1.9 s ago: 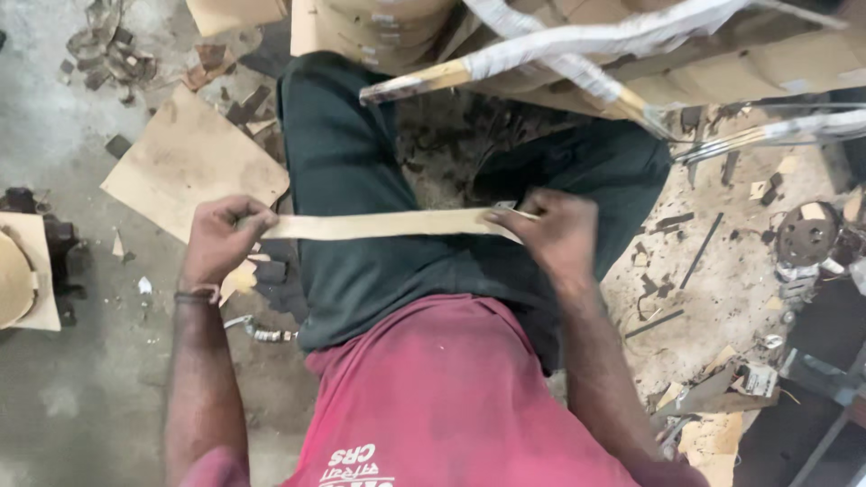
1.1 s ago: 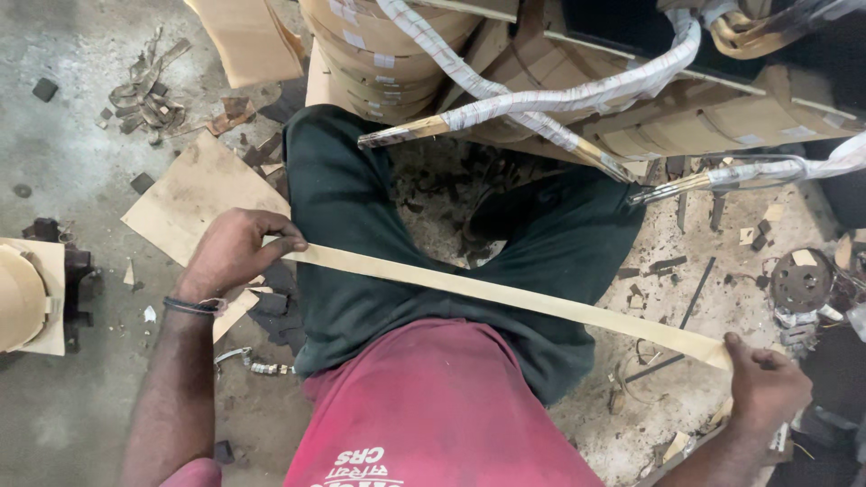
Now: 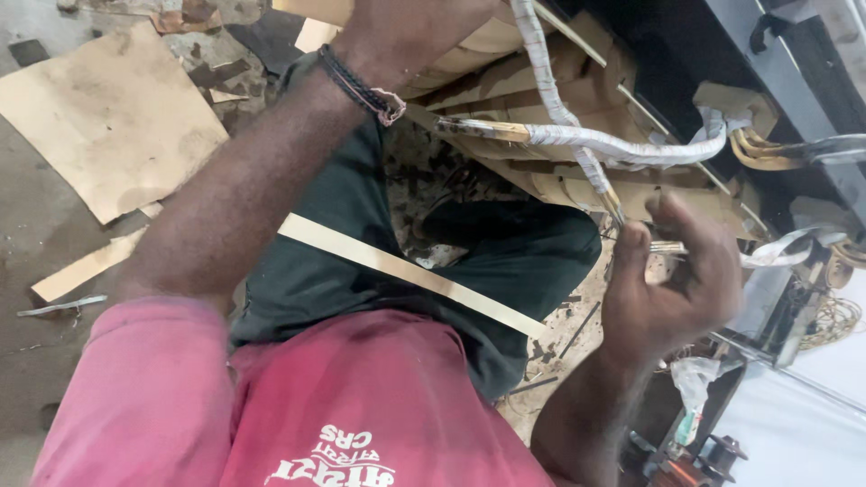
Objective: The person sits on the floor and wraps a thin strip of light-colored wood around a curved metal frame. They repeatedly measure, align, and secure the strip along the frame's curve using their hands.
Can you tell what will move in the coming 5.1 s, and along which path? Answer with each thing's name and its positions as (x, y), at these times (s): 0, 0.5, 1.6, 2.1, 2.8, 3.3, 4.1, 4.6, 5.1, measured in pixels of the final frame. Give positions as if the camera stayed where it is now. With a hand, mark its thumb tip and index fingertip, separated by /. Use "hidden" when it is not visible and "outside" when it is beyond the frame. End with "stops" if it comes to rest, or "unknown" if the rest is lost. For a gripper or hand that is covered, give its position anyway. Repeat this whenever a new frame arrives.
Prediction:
white cloth tape: hidden hidden outside outside (543, 15) (554, 66) outside outside outside
right hand: (633, 211)/(657, 203) outside (558, 81)/(586, 46) outside (532, 34)/(542, 47) (590, 23)/(593, 8) (560, 11)/outside outside outside

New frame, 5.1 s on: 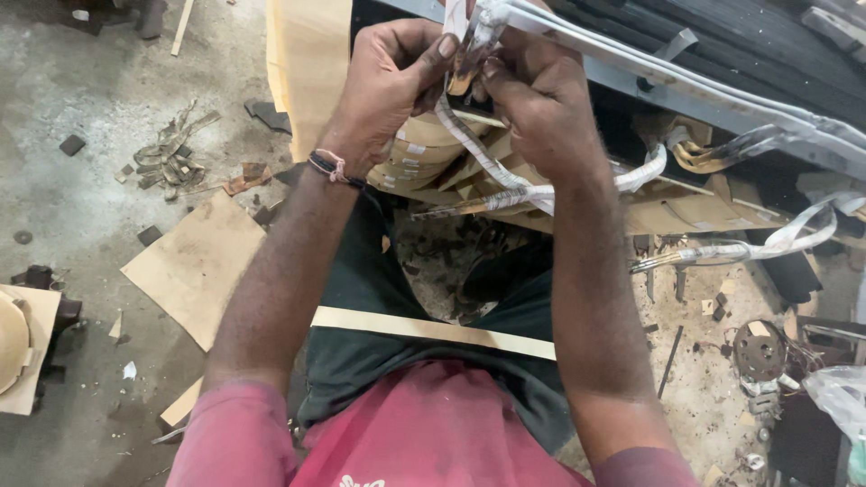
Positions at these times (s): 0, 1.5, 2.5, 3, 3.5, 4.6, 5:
white cloth tape: (456, 19) (409, 167) (468, 67) (444, 43) (432, 47) (404, 87) (420, 88)
left hand: (450, 39)/(459, 56) (417, 162)/(418, 161) (441, 32)/(439, 68) (437, 31)/(440, 56) (415, 43)/(416, 55) (414, 93)/(408, 84) (438, 92)/(433, 83)
right hand: (489, 70)/(473, 47) (437, 113)/(442, 120) (516, 55)/(516, 27) (502, 65)/(530, 44) (462, 84)/(453, 62) (458, 83)/(456, 81) (460, 95)/(463, 95)

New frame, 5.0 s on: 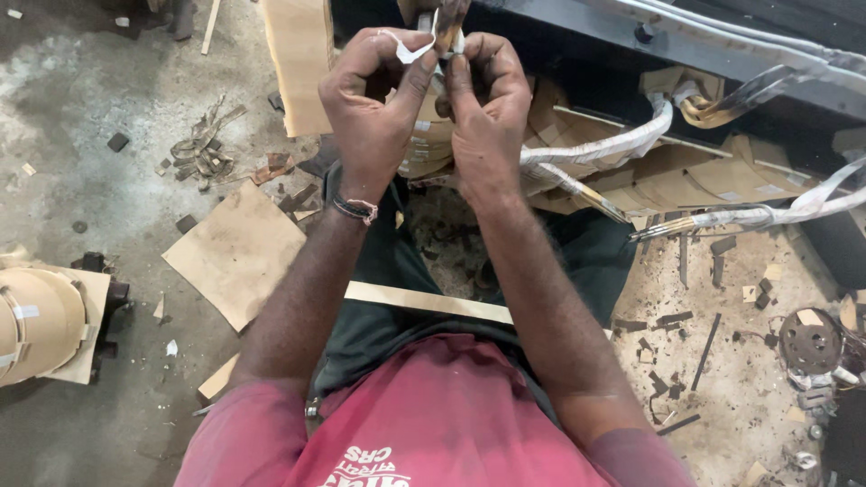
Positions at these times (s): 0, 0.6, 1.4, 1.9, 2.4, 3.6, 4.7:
white cloth tape: (413, 51) (450, 53) (447, 41) (447, 46) (445, 50) (458, 63) (442, 62)
left hand: (430, 54)/(423, 44) (435, 54)/(432, 40) (442, 67)/(437, 48) (433, 54)/(430, 47) (429, 48)/(429, 46) (442, 58)/(433, 53) (434, 47)/(442, 5)
right hand: (453, 57)/(456, 57) (449, 64)/(457, 67) (456, 59)/(469, 40) (451, 60)/(509, 34) (438, 61)/(495, 38) (466, 69)/(505, 52) (446, 71)/(457, 75)

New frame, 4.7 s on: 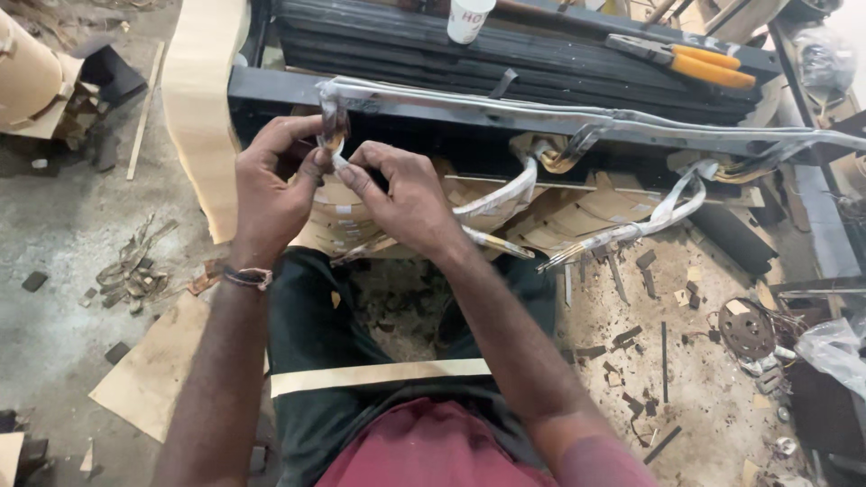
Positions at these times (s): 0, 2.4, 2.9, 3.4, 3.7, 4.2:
right hand: (342, 169)/(354, 170) (356, 183)/(368, 186) (342, 187)/(365, 200) (347, 159)/(368, 157) (362, 172)/(378, 175) (354, 147)/(374, 154)

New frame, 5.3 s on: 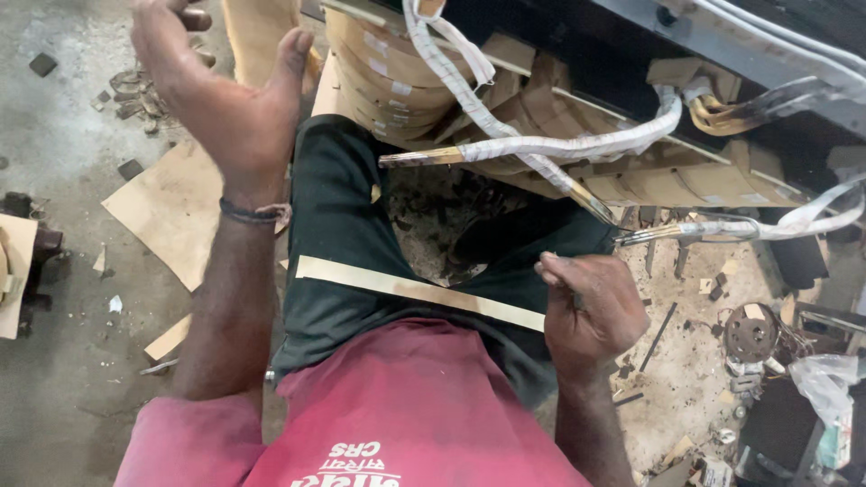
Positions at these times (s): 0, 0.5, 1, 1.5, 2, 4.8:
narrow tan paper strip: (433, 294) (433, 294) (433, 294) (433, 305) (455, 314) (445, 317)
left hand: (307, 40)/(214, 14) (295, 17)/(219, 7) (286, 136)/(262, 141) (390, 303)/(394, 278) (392, 285)/(391, 254) unknown
right hand: (543, 262)/(550, 262) (458, 269)/(477, 239) (491, 279)/(495, 268) (503, 321)/(506, 308) (539, 331)/(539, 322) (365, 248)/(374, 185)

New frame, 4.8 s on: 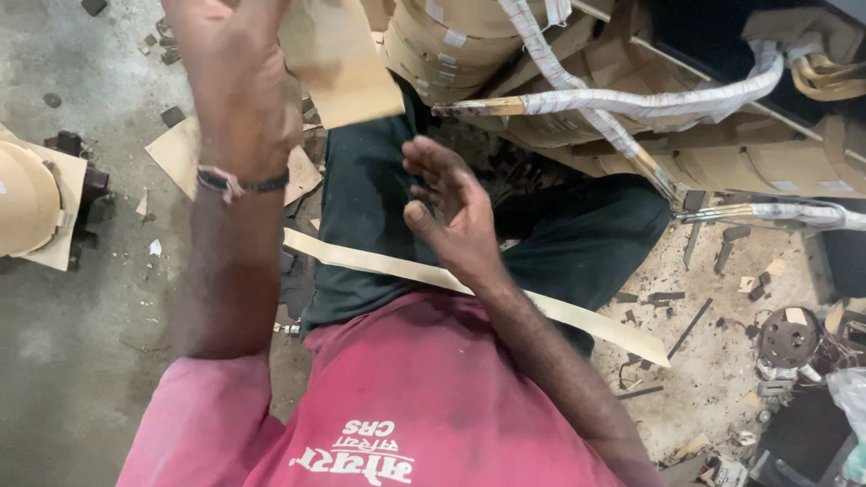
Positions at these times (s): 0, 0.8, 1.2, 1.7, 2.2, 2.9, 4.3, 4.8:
wide tan paper strip: hidden (463, 157) (474, 206) (477, 217) (474, 223) (477, 226) (493, 242) (519, 248)
right hand: (409, 208)/(421, 143) (645, 302)/(662, 283) (707, 338)/(721, 331) (719, 328)/(739, 318) (730, 331)/(740, 322) (720, 342)/(729, 331) (729, 326)/(720, 338) unknown

